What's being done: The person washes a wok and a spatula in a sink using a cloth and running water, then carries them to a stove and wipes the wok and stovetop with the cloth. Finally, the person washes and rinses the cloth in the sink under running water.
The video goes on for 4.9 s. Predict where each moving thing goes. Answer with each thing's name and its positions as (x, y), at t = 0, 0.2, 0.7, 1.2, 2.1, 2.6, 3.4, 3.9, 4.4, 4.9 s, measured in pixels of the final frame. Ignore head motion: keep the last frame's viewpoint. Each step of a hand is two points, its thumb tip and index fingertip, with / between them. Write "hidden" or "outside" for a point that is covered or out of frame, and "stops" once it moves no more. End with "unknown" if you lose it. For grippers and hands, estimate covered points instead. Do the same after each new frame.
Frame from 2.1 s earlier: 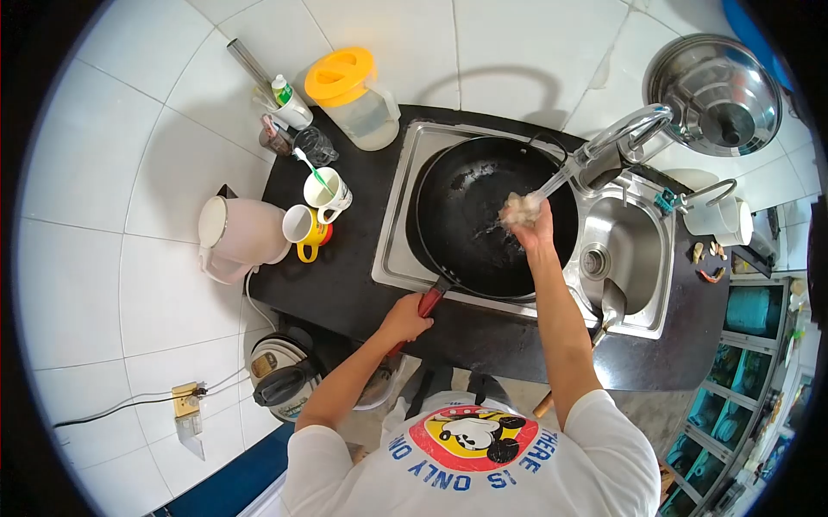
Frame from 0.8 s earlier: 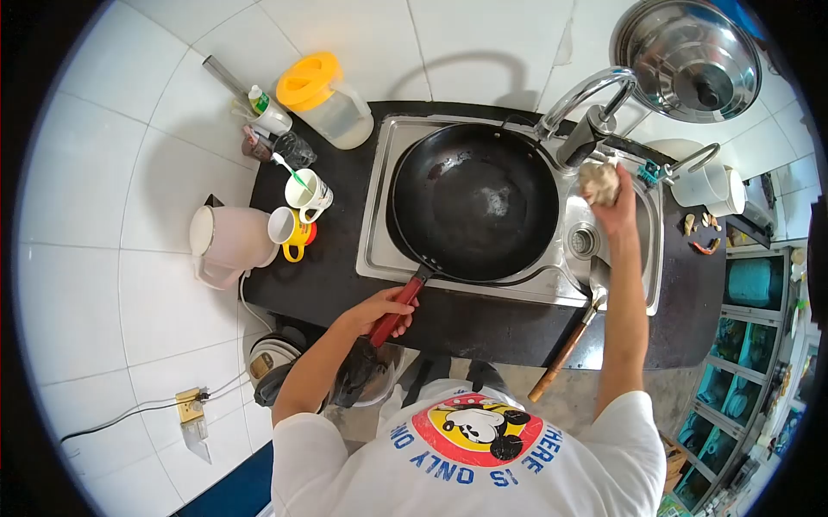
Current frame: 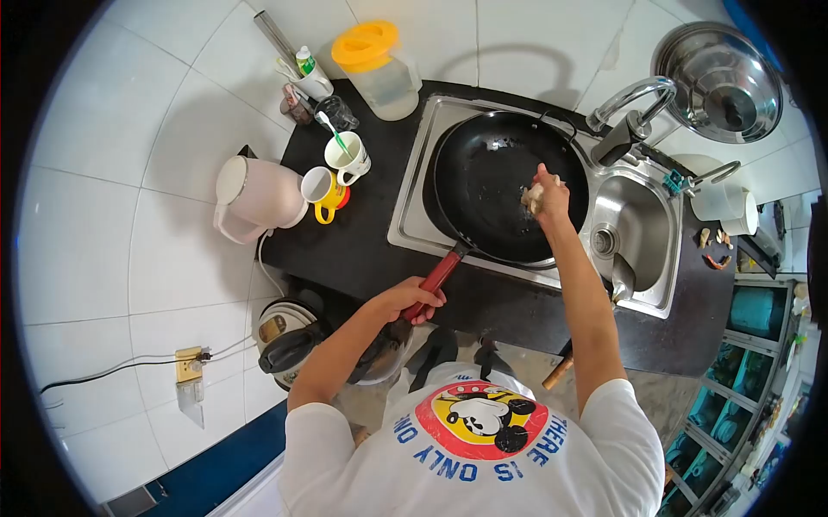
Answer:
black wok with red handle: (507, 189) (507, 189) (510, 191) (518, 198) (511, 181) (502, 151) (503, 165) (484, 200) (474, 213) (505, 196)
beige dish cloth: (532, 198) (532, 206) (569, 189) (552, 190) (586, 255) (570, 263) (454, 280) (437, 305) (531, 373) (572, 357)
metal spatula with wooden handle: (613, 304) (613, 304) (613, 304) (613, 304) (613, 304) (613, 304) (613, 304) (613, 304) (613, 304) (592, 335)
left hand: (440, 303)/(441, 301) (441, 303)/(442, 302) (443, 306)/(444, 303) (459, 311)/(459, 311) (451, 311)/(448, 302) (419, 284)/(417, 273) (464, 323)/(465, 314) (452, 356)/(452, 344) (435, 380)/(431, 368) (454, 380)/(450, 367)
right hand: (543, 166)/(539, 173) (546, 183)/(540, 184) (571, 180)/(564, 181) (546, 181)/(543, 186) (600, 252)/(591, 244) (585, 259)/(582, 238) (458, 273)/(471, 258) (455, 286)/(439, 287) (544, 366)/(550, 347) (554, 360)/(574, 361)

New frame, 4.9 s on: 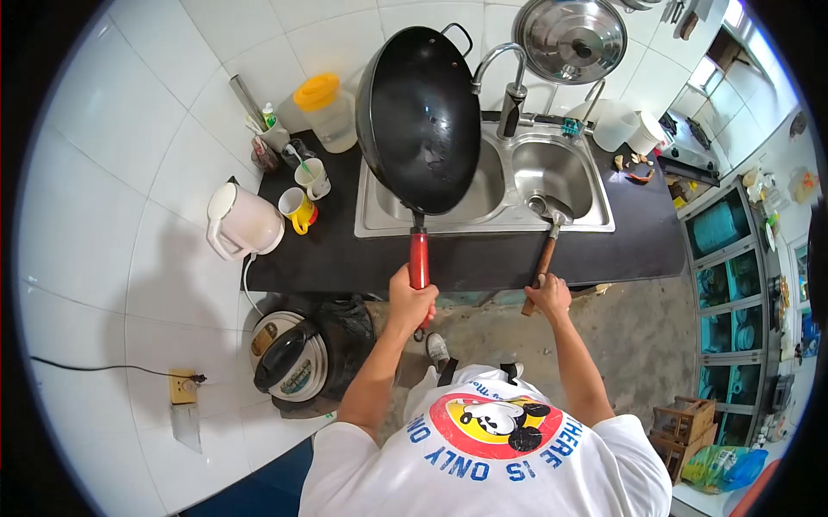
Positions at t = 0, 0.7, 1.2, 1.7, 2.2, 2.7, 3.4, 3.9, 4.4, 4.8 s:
black wok with red handle: (420, 124) (468, 34) (709, 137) (770, 238) (745, 212) (718, 144) (708, 128) stops
beige dish cloth: (541, 280) (643, 326) (676, 365) (711, 371) (745, 328) (752, 266) (764, 204) (753, 171) (735, 160) (736, 160)
metal spatula with wooden handle: (547, 251) (635, 275) (689, 323) (732, 340) (754, 301) (753, 244) (757, 184) (747, 152) (727, 139) (729, 139)
left hand: (433, 288)/(427, 276) (480, 263)/(470, 250) (688, 236)/(692, 226) (735, 255)/(735, 246) (749, 247)/(747, 245) (731, 173)/(730, 172) (721, 152)/(719, 151) stops
right hand: (527, 289)/(545, 285) (636, 332)/(633, 330) (677, 366)/(675, 366) (717, 368)/(717, 370) (748, 324)/(748, 325) (753, 264)/(754, 264) (764, 203)/(764, 204) (757, 170)/(753, 172) (740, 159)/(734, 160) (740, 158)/(735, 159)

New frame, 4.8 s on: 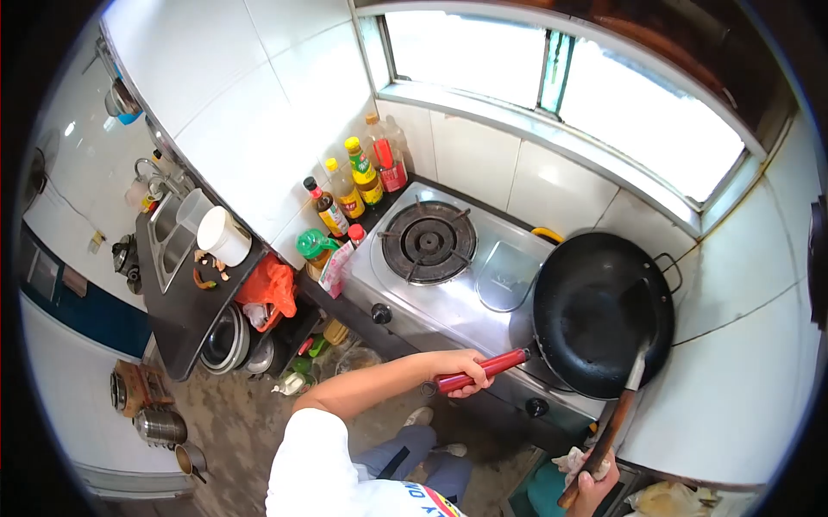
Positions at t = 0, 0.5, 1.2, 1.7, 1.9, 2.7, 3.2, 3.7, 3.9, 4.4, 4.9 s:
beige dish cloth: (576, 463) outside outside (551, 502) (544, 495) (561, 435) (644, 373) (611, 310) (636, 298) (671, 317) (610, 326)
metal spatula with wooden handle: (629, 388) (647, 464) (625, 484) (624, 436) (622, 434) (594, 341) (565, 325) (573, 356) (562, 356) (535, 314) (528, 347)
left hand: (486, 385)/(485, 385) (473, 390)/(477, 377) (466, 390)/(469, 379) (473, 408)/(475, 395) (471, 400)/(470, 384) (542, 404)/(535, 383) (533, 386)/(526, 374) (518, 423)/(523, 395) (502, 427)/(507, 400) (451, 348)/(456, 332) (445, 384)/(448, 366)
right hand: (587, 473)/(592, 456) outside outside (579, 498)/(578, 491) (581, 492)/(574, 486) (576, 432)/(589, 408) (668, 377)/(666, 359) (604, 347)/(602, 308) (631, 323)/(636, 287) (662, 346)/(683, 300) (619, 341)/(612, 308)

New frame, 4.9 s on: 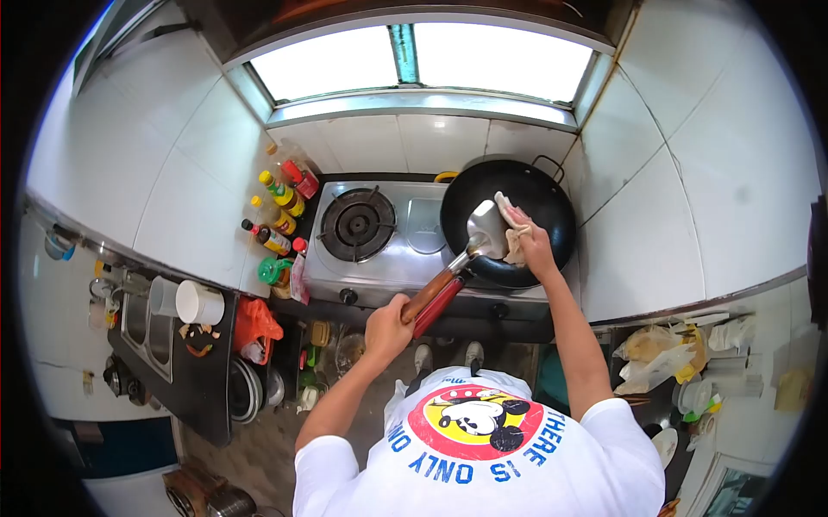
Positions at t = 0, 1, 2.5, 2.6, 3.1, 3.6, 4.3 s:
beige dish cloth: (512, 229) (509, 234) (520, 258) (495, 270) (508, 170) (483, 269) (567, 276)
metal spatula with wooden handle: (454, 268) (413, 265) (411, 267) (410, 267) (412, 267) (413, 264) (481, 276)
left hand: (412, 316)/(408, 304) (423, 329)/(415, 319) (421, 327)/(413, 320) (421, 327)/(413, 321) (420, 327)/(412, 321) (422, 325)/(415, 324) (483, 322)/(474, 321)
right hand: (523, 236)/(509, 216) (507, 263)/(499, 236) (525, 266)/(513, 256) (504, 273)/(489, 265) (516, 179)/(512, 172) (485, 268)/(479, 263) (590, 268)/(574, 260)

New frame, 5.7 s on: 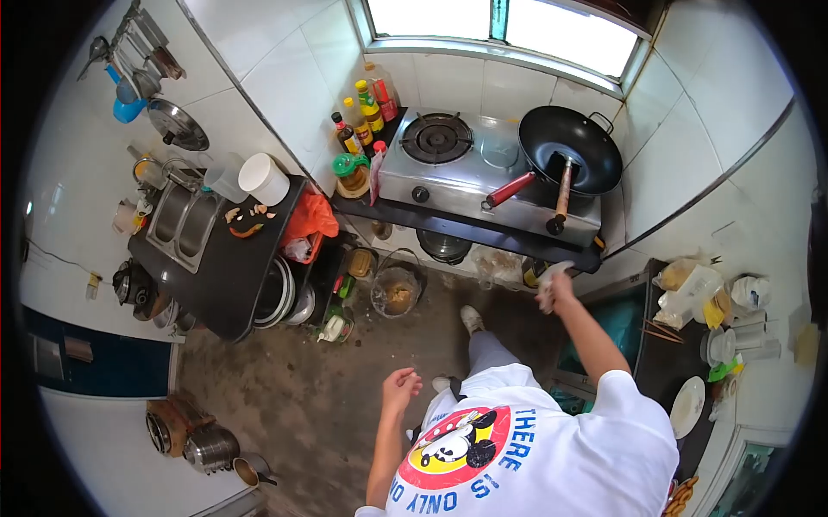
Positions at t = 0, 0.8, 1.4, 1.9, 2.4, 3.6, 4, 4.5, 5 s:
beige dish cloth: (552, 283) (540, 197) (486, 177) (504, 148) (486, 132) (552, 211) (582, 214) (592, 239) (527, 258)
left hand: (414, 375)/(413, 370) (417, 299)/(415, 297) (353, 291)/(354, 289) (345, 277)/(346, 278) (366, 262)/(367, 262) (405, 293)/(405, 291) (427, 299)/(425, 296) (435, 300)/(433, 298) (415, 306)/(415, 302)
right hand: (553, 274)/(548, 274) (524, 217)/(535, 199) (469, 179)/(490, 173) (496, 143)/(507, 136) (485, 135)/(479, 126) (558, 212)/(563, 201) (579, 229)/(585, 207) (575, 242)/(595, 235) (537, 256)/(549, 248)

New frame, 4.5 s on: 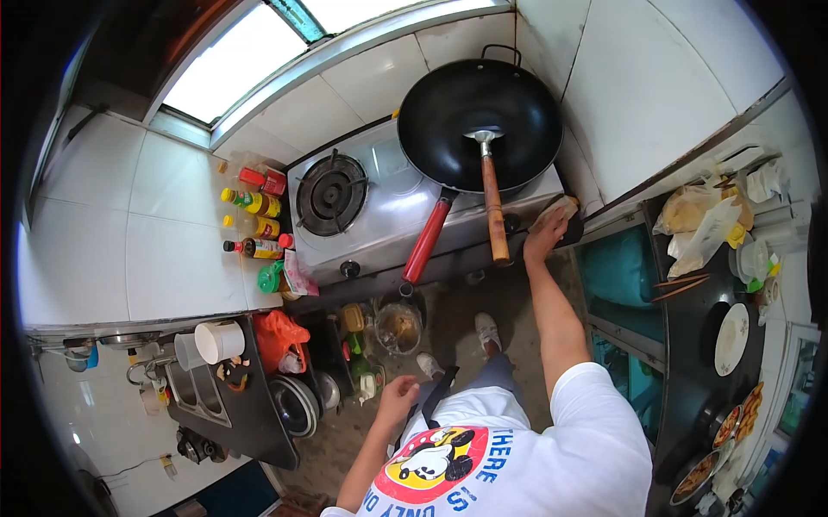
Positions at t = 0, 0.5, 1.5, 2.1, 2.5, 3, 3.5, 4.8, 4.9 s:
beige dish cloth: (559, 213) (492, 280) (329, 298) (500, 247) (567, 225) (402, 389) (316, 487) (345, 460) (351, 446)
left hand: (417, 387)/(415, 381) (403, 396)/(402, 389) (366, 428)/(366, 423) (381, 405)/(380, 398) (416, 404)/(414, 397) (400, 440)/(397, 433) (382, 503)/(382, 498) (342, 463)/(346, 456) (348, 449)/(353, 442)
right hand: (541, 225)/(561, 207) (501, 274)/(512, 256) (341, 309)/(327, 295) (498, 260)/(499, 243) (567, 241)/(571, 222) (417, 382)/(394, 376) (304, 472)/(298, 479) (362, 432)/(368, 429) (366, 412)/(372, 412)

